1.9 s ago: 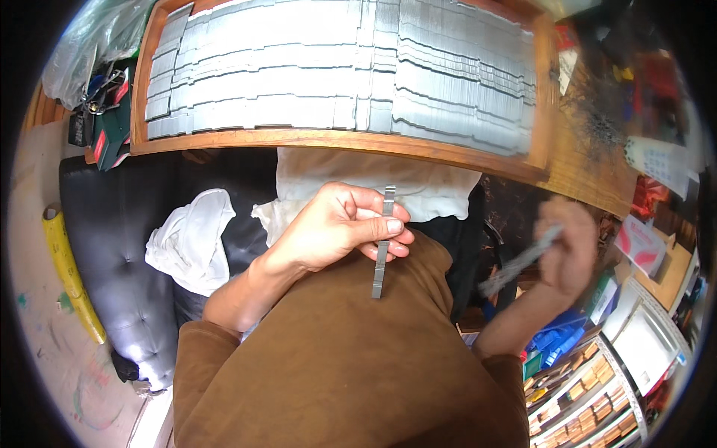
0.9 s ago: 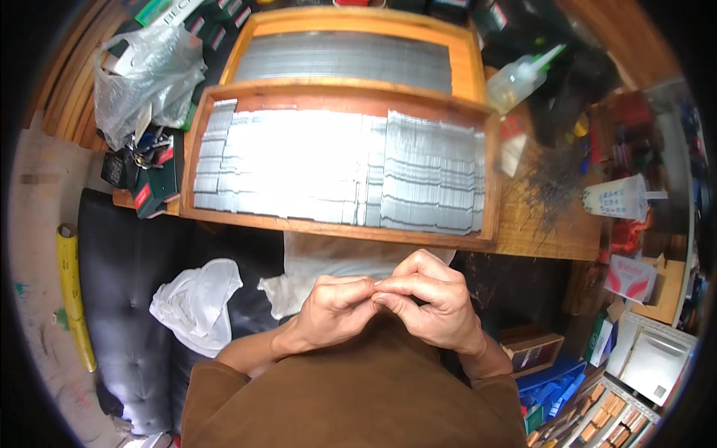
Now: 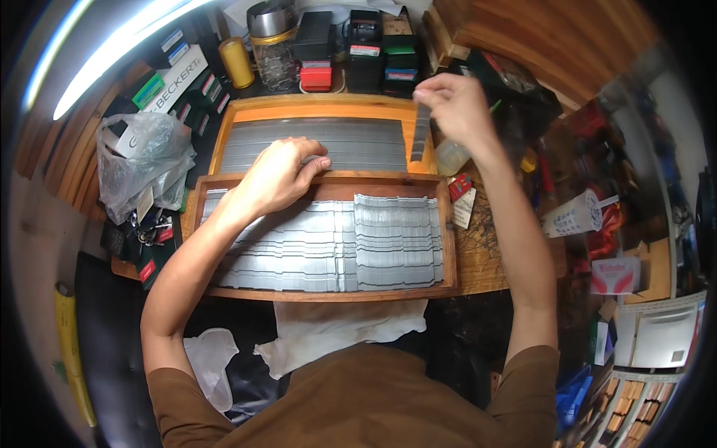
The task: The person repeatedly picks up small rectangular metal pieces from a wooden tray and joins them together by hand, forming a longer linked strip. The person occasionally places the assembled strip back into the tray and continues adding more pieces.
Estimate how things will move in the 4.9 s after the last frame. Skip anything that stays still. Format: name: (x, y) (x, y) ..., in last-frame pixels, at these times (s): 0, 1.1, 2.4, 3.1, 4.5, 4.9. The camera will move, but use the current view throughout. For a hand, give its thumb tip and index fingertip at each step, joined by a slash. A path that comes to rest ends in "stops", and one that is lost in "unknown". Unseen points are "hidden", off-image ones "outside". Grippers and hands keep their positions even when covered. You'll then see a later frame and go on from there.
stack of thin metal needles: (421, 130) hidden (412, 142) (411, 146) hidden hidden
left hand: (326, 161)/(323, 154) (442, 80)/(461, 94) (438, 191)/(441, 174) (432, 194)/(424, 175) (318, 161)/(296, 170) (187, 238)/(185, 229)
right hand: (417, 93)/(418, 92) (550, 152)/(548, 148) (405, 113)/(410, 109) (415, 134)/(408, 127) (319, 128)/(326, 140) (265, 181)/(268, 181)

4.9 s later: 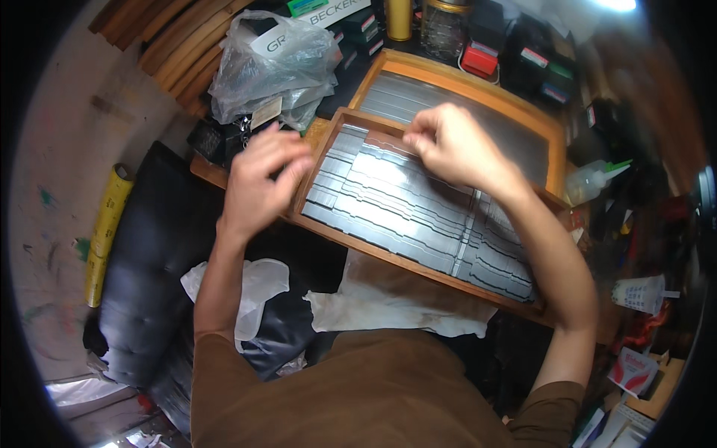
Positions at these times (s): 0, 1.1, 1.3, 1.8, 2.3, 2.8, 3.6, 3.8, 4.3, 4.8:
stack of thin metal needles: (333, 170) (333, 170) (333, 170) (333, 170) (353, 167) (314, 136) hidden hidden hidden (319, 164)
left hand: (312, 159)/(313, 149) (333, 206)/(331, 196) (332, 204)/(330, 194) (332, 204)/(329, 190) (327, 142)/(325, 123) (311, 141)/(319, 130) (331, 183)/(330, 170) (345, 219)/(341, 200) (337, 209)/(337, 191) (331, 145)/(327, 102)
right hand: (418, 135)/(417, 137) (380, 132)/(390, 135) (374, 130)/(383, 132) (361, 128)/(360, 144) (362, 116)/(361, 127) (343, 158)/(362, 154) (416, 172)/(410, 166) (419, 172)/(415, 170) (403, 157)/(398, 153) (383, 164)/(377, 159)

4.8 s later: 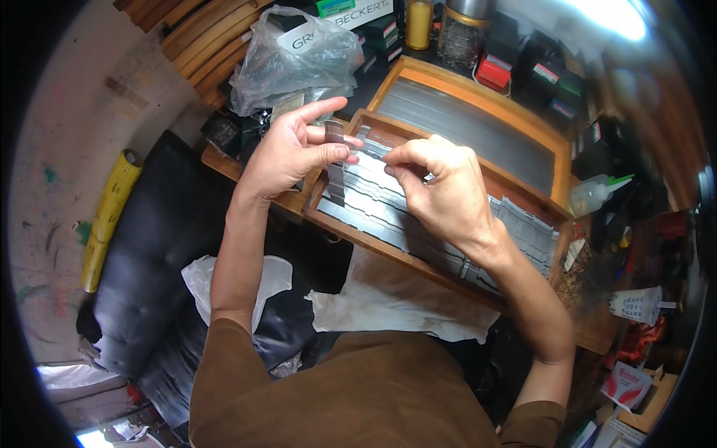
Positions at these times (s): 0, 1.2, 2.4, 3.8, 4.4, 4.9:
stack of thin metal needles: (335, 164) (446, 340) (438, 348) (436, 336) stops
left hand: (348, 147)/(344, 105) (463, 331)/(463, 325) (455, 339)/(458, 324) (452, 321)/(451, 323) stops
right hand: (398, 167)/(393, 162) (426, 384)/(432, 374) (537, 346)/(520, 330) (453, 311)/(448, 306) (450, 311)/(452, 304) (452, 310)/(454, 305)

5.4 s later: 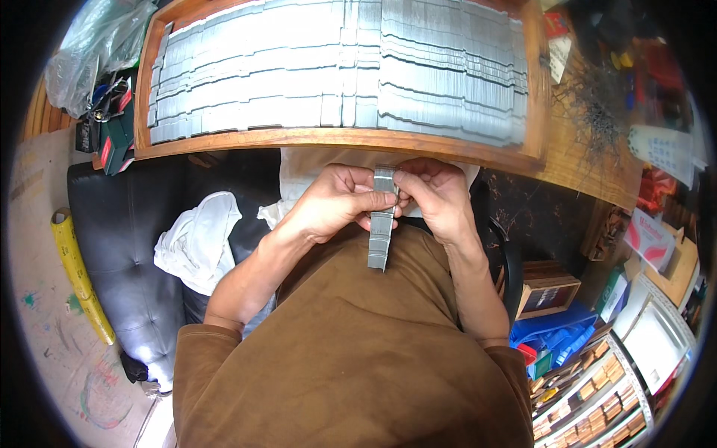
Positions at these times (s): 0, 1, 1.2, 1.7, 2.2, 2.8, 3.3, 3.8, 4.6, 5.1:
right hand: (399, 174)/(395, 174) (623, 188)/(618, 186) (482, 198)/(475, 193) (399, 181)/(396, 171) (390, 175)/(392, 165) (391, 176)/(394, 165) (395, 174)/(395, 166) (393, 176)/(392, 173) (528, 200)/(519, 194) (458, 194)/(454, 188)

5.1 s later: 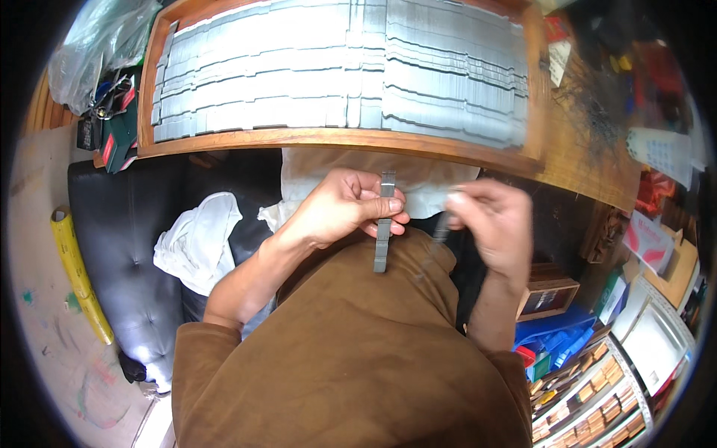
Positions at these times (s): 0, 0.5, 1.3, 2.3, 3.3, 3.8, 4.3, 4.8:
right hand: (461, 196)/(456, 190) (393, 188)/(395, 180) (384, 179)/(379, 172) (396, 177)/(397, 164) (399, 176)/(395, 172) (540, 195)/(532, 196) (422, 181)/(419, 180) (394, 176)/(394, 166)

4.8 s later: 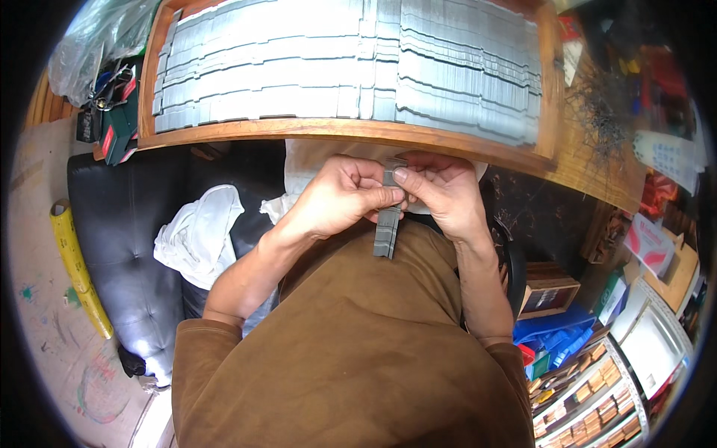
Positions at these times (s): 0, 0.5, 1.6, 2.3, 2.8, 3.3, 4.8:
right hand: (402, 170)/(401, 160) (400, 169)/(401, 160) (419, 172)/(414, 173) (435, 183)/(428, 182) (397, 173)/(397, 168) (393, 165)/(392, 158) (431, 185)/(427, 183)

